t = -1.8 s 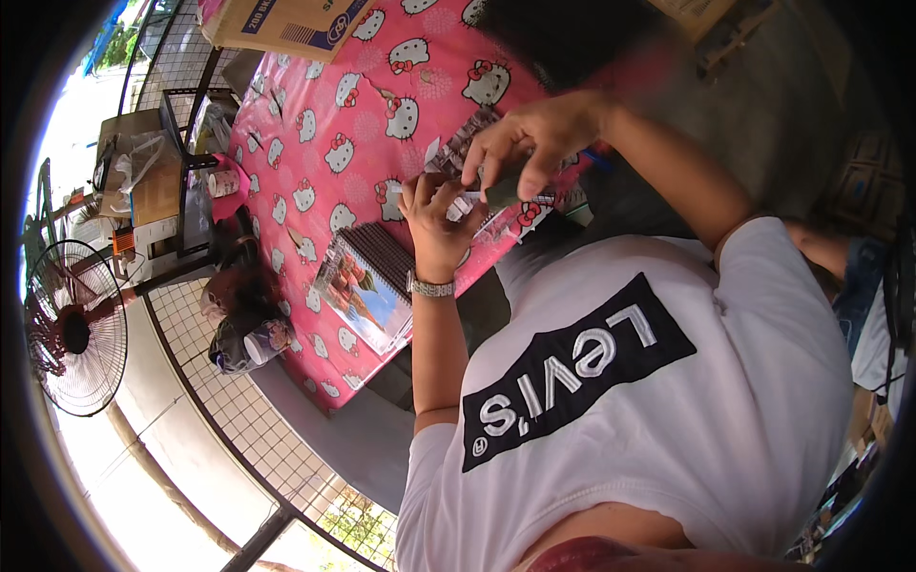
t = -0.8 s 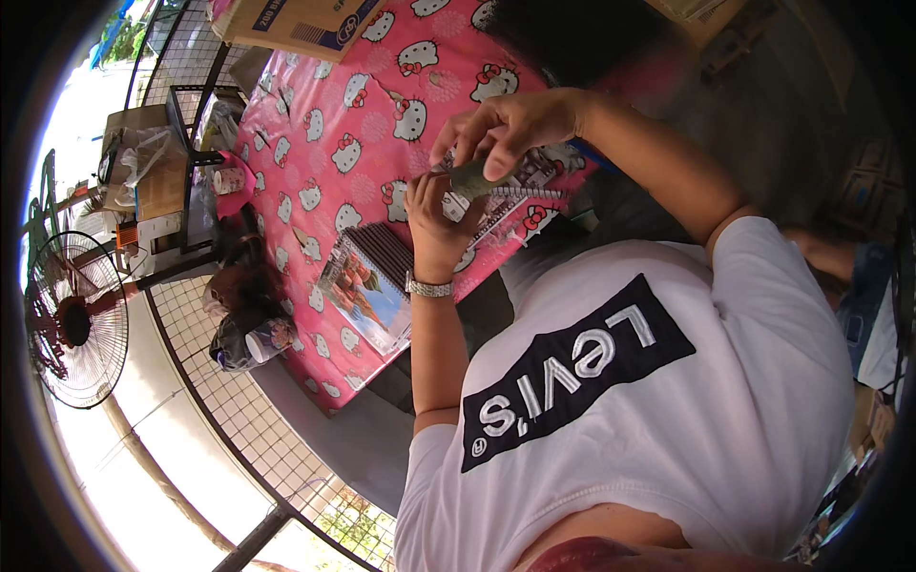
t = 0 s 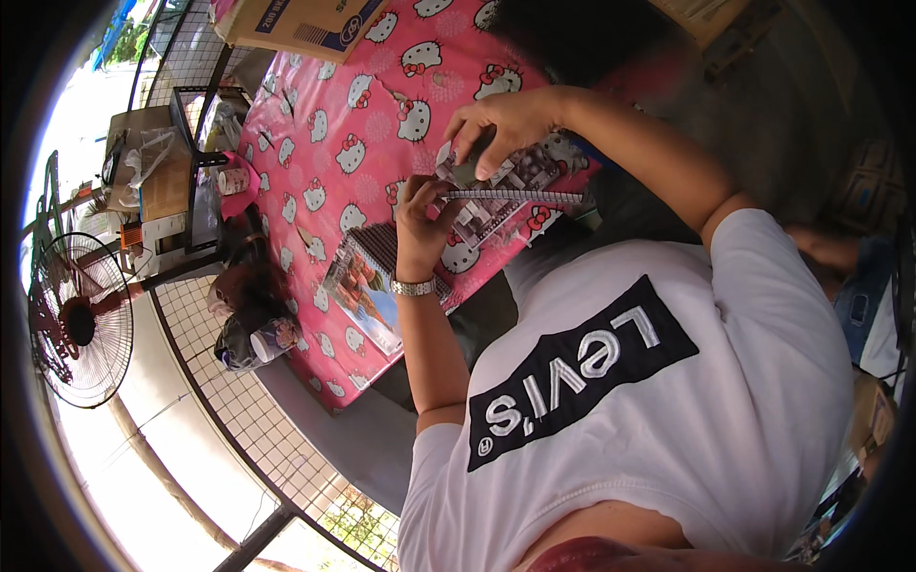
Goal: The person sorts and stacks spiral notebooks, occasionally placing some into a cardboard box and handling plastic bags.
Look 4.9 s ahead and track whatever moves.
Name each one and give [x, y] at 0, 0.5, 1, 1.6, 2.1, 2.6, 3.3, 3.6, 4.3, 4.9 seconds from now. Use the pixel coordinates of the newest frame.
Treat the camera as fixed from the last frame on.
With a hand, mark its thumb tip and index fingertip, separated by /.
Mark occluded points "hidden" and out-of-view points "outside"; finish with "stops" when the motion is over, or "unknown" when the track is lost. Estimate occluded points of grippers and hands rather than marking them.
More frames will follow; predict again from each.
spiral notebook with cathedral cover: [508, 199] [508, 192] [500, 170] [471, 159] [478, 157] [468, 159] [365, 298] [368, 291] stops
spiral notebook with cathedral cover: [518, 173] [518, 173] [518, 173] [518, 173] [518, 173] [518, 173] [518, 173] [518, 173] [525, 210] [461, 191]
dark green rubber pad: [469, 162] [460, 177] [490, 95] [511, 88] stops
blue-handled pliers: [584, 147] [584, 147] [584, 147] [554, 179] [457, 243] [473, 259] [623, 126] stops
black spiral coil: hidden hidden hidden hidden hidden hidden hidden hidden [562, 225] [532, 150]
left hand: [461, 201]/[451, 184] [460, 194]/[446, 177] [440, 195]/[431, 184] [442, 217]/[430, 213] [446, 227]/[438, 217] [439, 233]/[428, 219] [366, 348]/[356, 345] [367, 345]/[357, 343] [520, 186]/[501, 157] [477, 187]/[478, 169]
right hand: [487, 178]/[464, 162] [472, 177]/[443, 177] [486, 108]/[481, 93] [562, 190]/[544, 154] [490, 248]/[457, 221] [471, 254]/[460, 242] [558, 16]/[557, 0] [571, 9]/outside [581, 202]/[600, 206] [554, 149]/[544, 152]

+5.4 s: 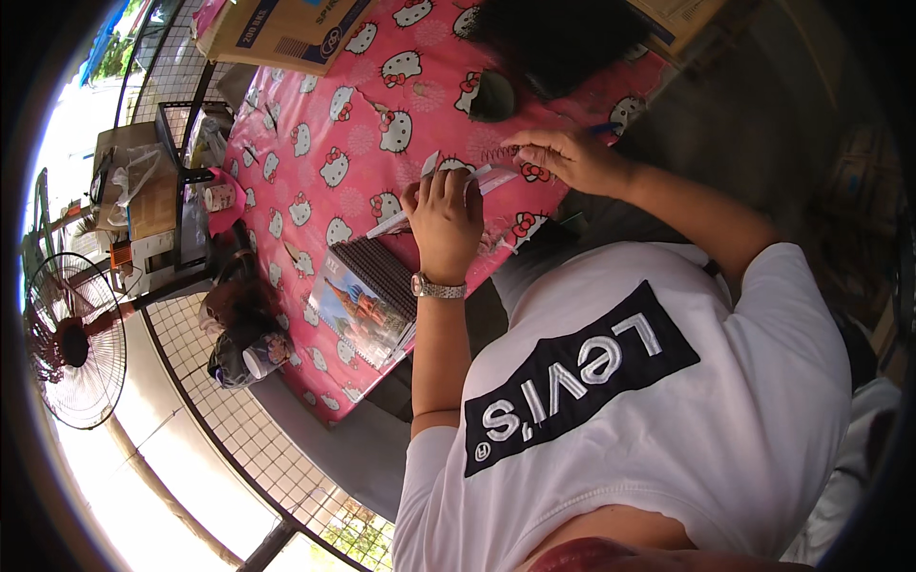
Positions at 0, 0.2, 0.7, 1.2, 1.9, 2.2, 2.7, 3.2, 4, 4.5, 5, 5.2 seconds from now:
spiral notebook with cathedral cover: [441, 202] [442, 203] [441, 204] [442, 206] [441, 204] [440, 204] [441, 213] [457, 213] [462, 215] stops
dark green rubber pad: [491, 96] [491, 96] [491, 96] [491, 96] [491, 96] [491, 96] [477, 141] [521, 185] [504, 196] [481, 191] [472, 199] [463, 196]
left hand: [474, 185]/[467, 174] [481, 181]/[470, 171] [480, 181]/[468, 177] [486, 186]/[473, 182] [493, 184]/[486, 166] [496, 184]/[486, 171] [487, 201]/[466, 192] [514, 211]/[492, 200] [487, 219]/[464, 201] [477, 226]/[460, 202] [475, 223]/[453, 203] [477, 223]/[450, 202]
right hand: [528, 157]/[511, 151] [527, 143]/[504, 139] [526, 147]/[492, 153] [525, 154]/[496, 161] [508, 174]/[496, 154] [500, 181]/[482, 151] [495, 159]/[475, 153] [537, 194]/[504, 193] [521, 208]/[486, 205] [505, 208]/[471, 203] [496, 202]/[467, 191] [490, 205]/[458, 204]

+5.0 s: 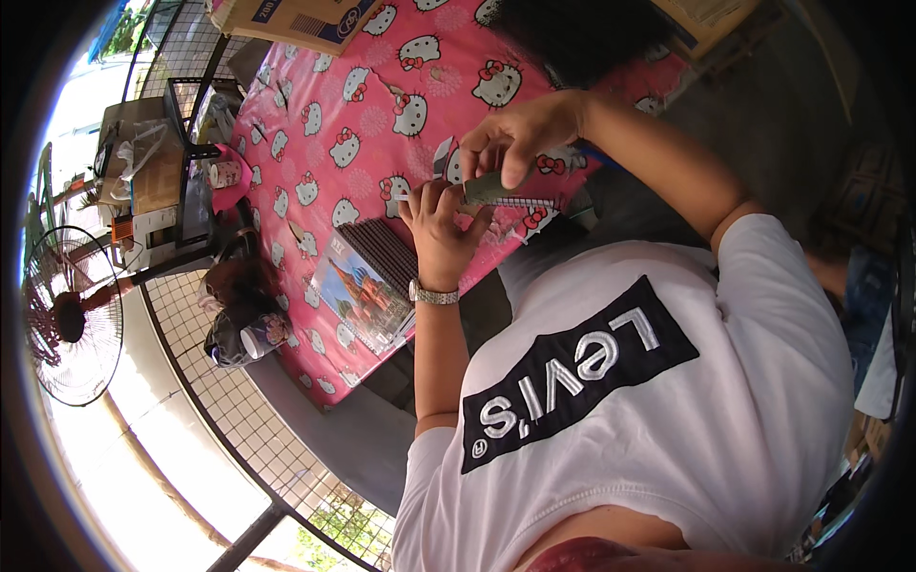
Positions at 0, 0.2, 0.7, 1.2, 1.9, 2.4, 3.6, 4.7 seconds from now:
spiral notebook with cathedral cover: [477, 202] [477, 201] [479, 198] [494, 198] [505, 194] [506, 185] [473, 151] [360, 287]
dark green rubber pad: [487, 184] [479, 180] [460, 186] [456, 174] [457, 175] [455, 178] [501, 97] [501, 97]
blue-handled pliers: [587, 147] hidden hidden hidden hidden hidden [470, 235] [521, 219]
left hand: [486, 210]/[465, 188] [488, 209]/[462, 187] [460, 203]/[441, 183] [446, 212]/[438, 195] [454, 202]/[446, 183] [452, 198]/[442, 178] [440, 225]/[429, 216] [317, 236]/[312, 229]
right hand: [510, 189]/[480, 177] [505, 192]/[471, 189] [481, 191]/[449, 189] [476, 190]/[453, 177] [479, 185]/[458, 179] [467, 178]/[445, 180] [497, 242]/[473, 209] [518, 206]/[502, 217]

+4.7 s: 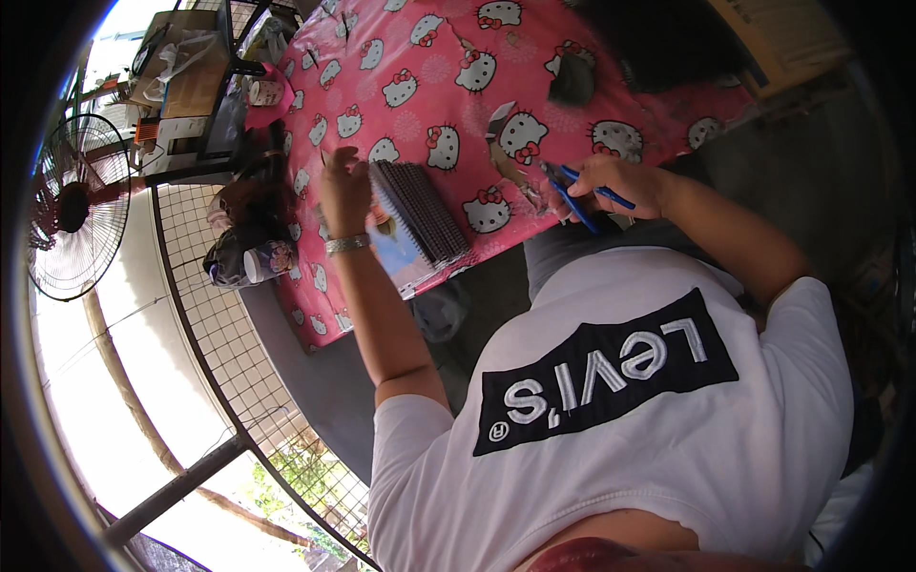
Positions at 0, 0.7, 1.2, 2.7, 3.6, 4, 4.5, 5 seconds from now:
blue-handled pliers: [580, 193] [487, 206] [454, 228] [456, 246] [465, 243] [467, 241] [472, 239] [478, 231]
left hand: [357, 165]/[353, 158] [393, 234]/[362, 235] [395, 235]/[364, 234] [451, 269]/[452, 270] [461, 266]/[457, 264] [464, 262]/[462, 262] [469, 259]/[466, 260] [473, 257]/[468, 258]
right hand: [574, 183]/[552, 191] [504, 225]/[491, 214] [470, 235]/[449, 224] [465, 224]/[465, 220] [465, 221]/[467, 215] [467, 217]/[469, 212] [478, 215]/[484, 209] [484, 212]/[488, 207]

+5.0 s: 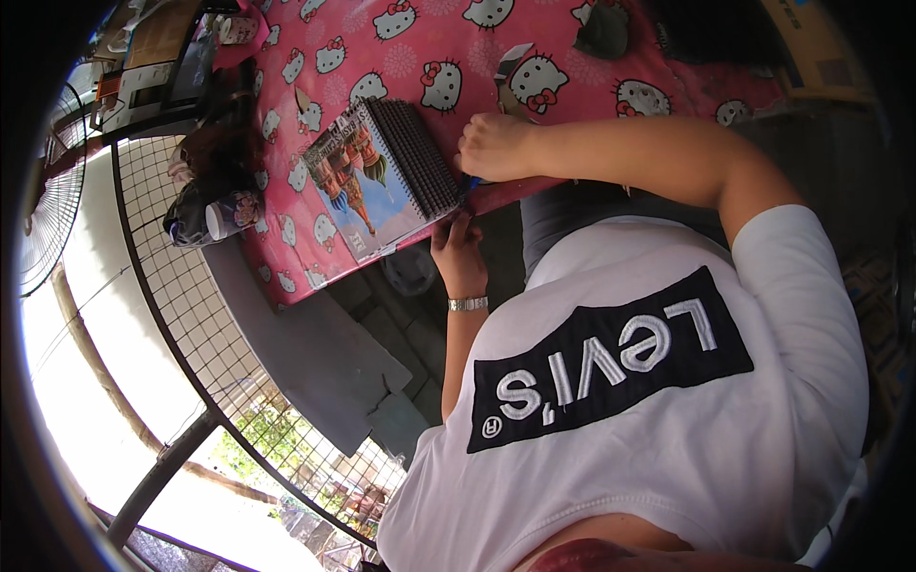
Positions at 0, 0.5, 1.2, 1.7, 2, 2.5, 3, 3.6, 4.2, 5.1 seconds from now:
blue-handled pliers: [471, 184] [474, 179] [470, 195] [512, 163] [512, 155] [463, 203] [460, 193] [467, 186] stops
left hand: [463, 214]/[457, 215] [467, 215]/[463, 216] [471, 209]/[468, 212] [416, 289]/[421, 276] [366, 297]/[369, 304] [429, 182]/[409, 170] [423, 192]/[411, 175] [429, 195]/[413, 176] [432, 194]/[413, 172] [446, 191]/[416, 163]
right hand: [479, 164]/[483, 158] [481, 158]/[480, 152] [482, 176]/[485, 169] [530, 158]/[511, 142] [521, 172]/[505, 148] [474, 220]/[446, 193] [470, 218]/[454, 202] [474, 209]/[460, 196] [478, 200]/[463, 186] [478, 200]/[470, 189]

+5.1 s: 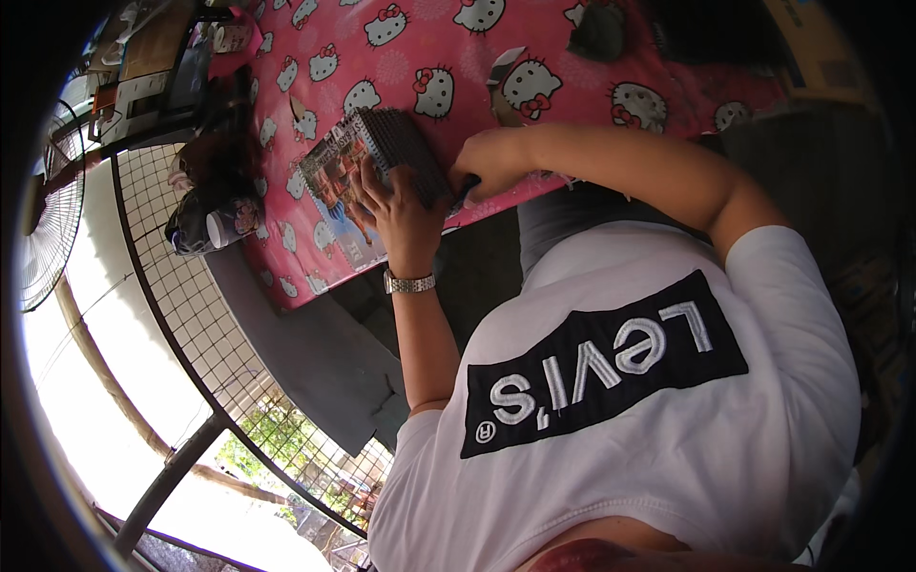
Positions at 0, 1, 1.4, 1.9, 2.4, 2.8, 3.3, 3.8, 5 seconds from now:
spiral notebook with cathedral cover: [351, 189] [351, 189] [351, 189] [351, 189] [351, 189] [351, 189] [351, 189] [356, 189] [374, 128]
blue-handled pliers: [465, 186] [469, 185] [458, 188] [462, 191] [462, 189] [464, 190] [462, 194] [480, 162] [442, 9]
stack of spiral notebooks: [369, 184] [369, 184] [369, 184] [369, 184] [369, 184] [369, 184] [369, 184] [375, 186] [390, 128]
left hand: [442, 197]/[411, 171] [440, 198]/[410, 171] [442, 193]/[409, 168] [440, 193]/[410, 168] [440, 191]/[411, 169] [440, 194]/[411, 170] [433, 192]/[401, 166] [332, 251]/[357, 225] [402, 204]/[436, 175]
right hand: [474, 205]/[466, 194] [481, 198]/[455, 185] [468, 198]/[462, 186] [483, 205]/[468, 192] [481, 202]/[467, 189] [481, 203]/[464, 191] [481, 203]/[465, 194] [489, 175]/[479, 151] [427, 33]/[427, 33]

